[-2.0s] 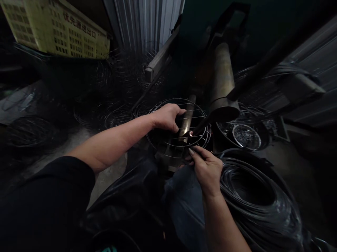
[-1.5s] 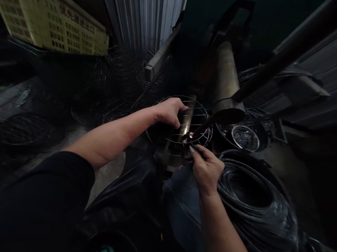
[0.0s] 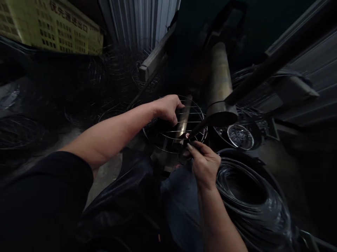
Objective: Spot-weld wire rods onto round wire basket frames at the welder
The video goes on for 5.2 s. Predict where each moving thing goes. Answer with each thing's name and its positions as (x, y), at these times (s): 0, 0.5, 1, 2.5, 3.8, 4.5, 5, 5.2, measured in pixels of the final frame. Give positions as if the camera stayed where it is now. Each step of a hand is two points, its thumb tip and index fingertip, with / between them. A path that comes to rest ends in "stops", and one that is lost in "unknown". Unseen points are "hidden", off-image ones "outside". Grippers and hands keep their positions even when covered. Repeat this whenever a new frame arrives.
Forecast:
round wire basket frame: (175, 125) (174, 128) (176, 130) (178, 154) (174, 146) (172, 154) (169, 155) (169, 155)
right hand: (189, 143)/(190, 142) (188, 147)/(188, 145) (187, 146)/(187, 145) (201, 171)/(199, 162) (192, 170)/(193, 166) (198, 174)/(200, 166) (199, 174)/(201, 168) (200, 176)/(203, 169)

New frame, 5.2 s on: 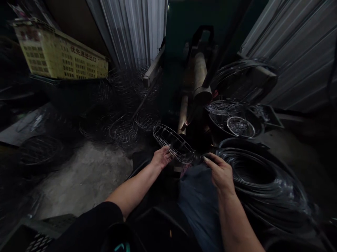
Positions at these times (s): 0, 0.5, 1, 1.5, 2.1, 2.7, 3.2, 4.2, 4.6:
round wire basket frame: (175, 146) (184, 151) (183, 154) (183, 163) (179, 136) (184, 137) stops
left hand: (171, 145)/(171, 148) (174, 157)/(176, 146) (171, 158)/(178, 152) (173, 166)/(179, 163) (172, 143)/(178, 139) (176, 141)/(182, 137) (175, 141)/(178, 133) (180, 145)/(176, 133) (181, 146)/(174, 133)
right hand: (204, 157)/(206, 153) (204, 155)/(204, 150) (206, 156)/(206, 151) (201, 157)/(202, 152) (194, 137)/(195, 135) (199, 137)/(201, 133) (198, 136)/(199, 134) (197, 133)/(198, 130) (195, 133)/(198, 131)

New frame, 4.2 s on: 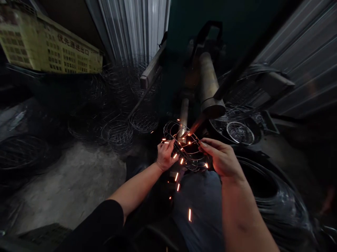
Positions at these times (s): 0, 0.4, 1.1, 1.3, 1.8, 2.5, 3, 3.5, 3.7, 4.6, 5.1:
left hand: (179, 154)/(175, 140) (180, 155)/(173, 140) (182, 157)/(173, 140) (184, 159)/(175, 142) (184, 157)/(177, 143) (182, 157)/(173, 141) (183, 154)/(177, 146) (183, 154)/(177, 148) (182, 151)/(177, 144) (183, 149)/(175, 143) (183, 153)/(179, 149)
right hand: (202, 146)/(201, 141) (199, 146)/(201, 142) (200, 145)/(203, 140) (207, 153)/(207, 146) (204, 149)/(205, 144) (205, 162)/(206, 156) (199, 149)/(200, 144) (203, 156)/(205, 150) (200, 148)/(203, 143) (200, 145)/(204, 141) (206, 155)/(207, 150)

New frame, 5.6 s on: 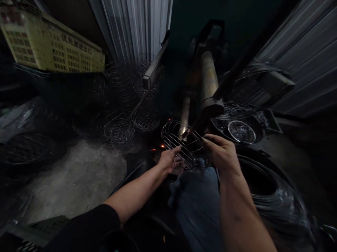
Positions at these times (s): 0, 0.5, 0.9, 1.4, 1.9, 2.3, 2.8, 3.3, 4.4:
left hand: (180, 145)/(179, 152) (180, 159)/(186, 152) (182, 158)/(184, 149) (182, 153)/(181, 141) (185, 140)/(187, 134) (190, 138)/(191, 137) (189, 136)/(187, 136) (188, 133)/(185, 134) (182, 153)/(177, 136)
right hand: (203, 140)/(204, 137) (207, 163)/(210, 157) (206, 159)/(207, 154) (200, 144)/(201, 141) (198, 148)/(200, 143) (199, 149)/(199, 146) (197, 150)/(198, 148) (197, 147)/(197, 144) (199, 155)/(201, 150)

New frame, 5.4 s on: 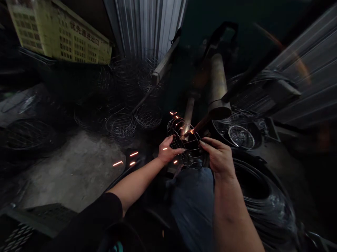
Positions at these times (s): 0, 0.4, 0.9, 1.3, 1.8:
round wire basket frame: (184, 141) (186, 144) (188, 147) (185, 143) (185, 144)
right hand: (200, 143)/(202, 138) (204, 149)/(207, 144) (209, 159)/(210, 153) (204, 146)/(207, 142) (204, 149)/(208, 144)

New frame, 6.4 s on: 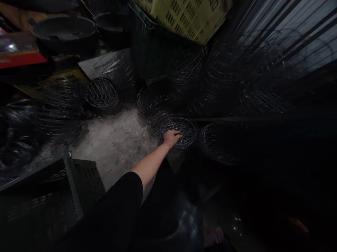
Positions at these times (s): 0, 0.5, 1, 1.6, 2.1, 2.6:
round wire basket frame: (179, 132) (199, 145) hidden outside outside hidden
left hand: (182, 134)/(180, 133) (191, 145)/(189, 141) unknown

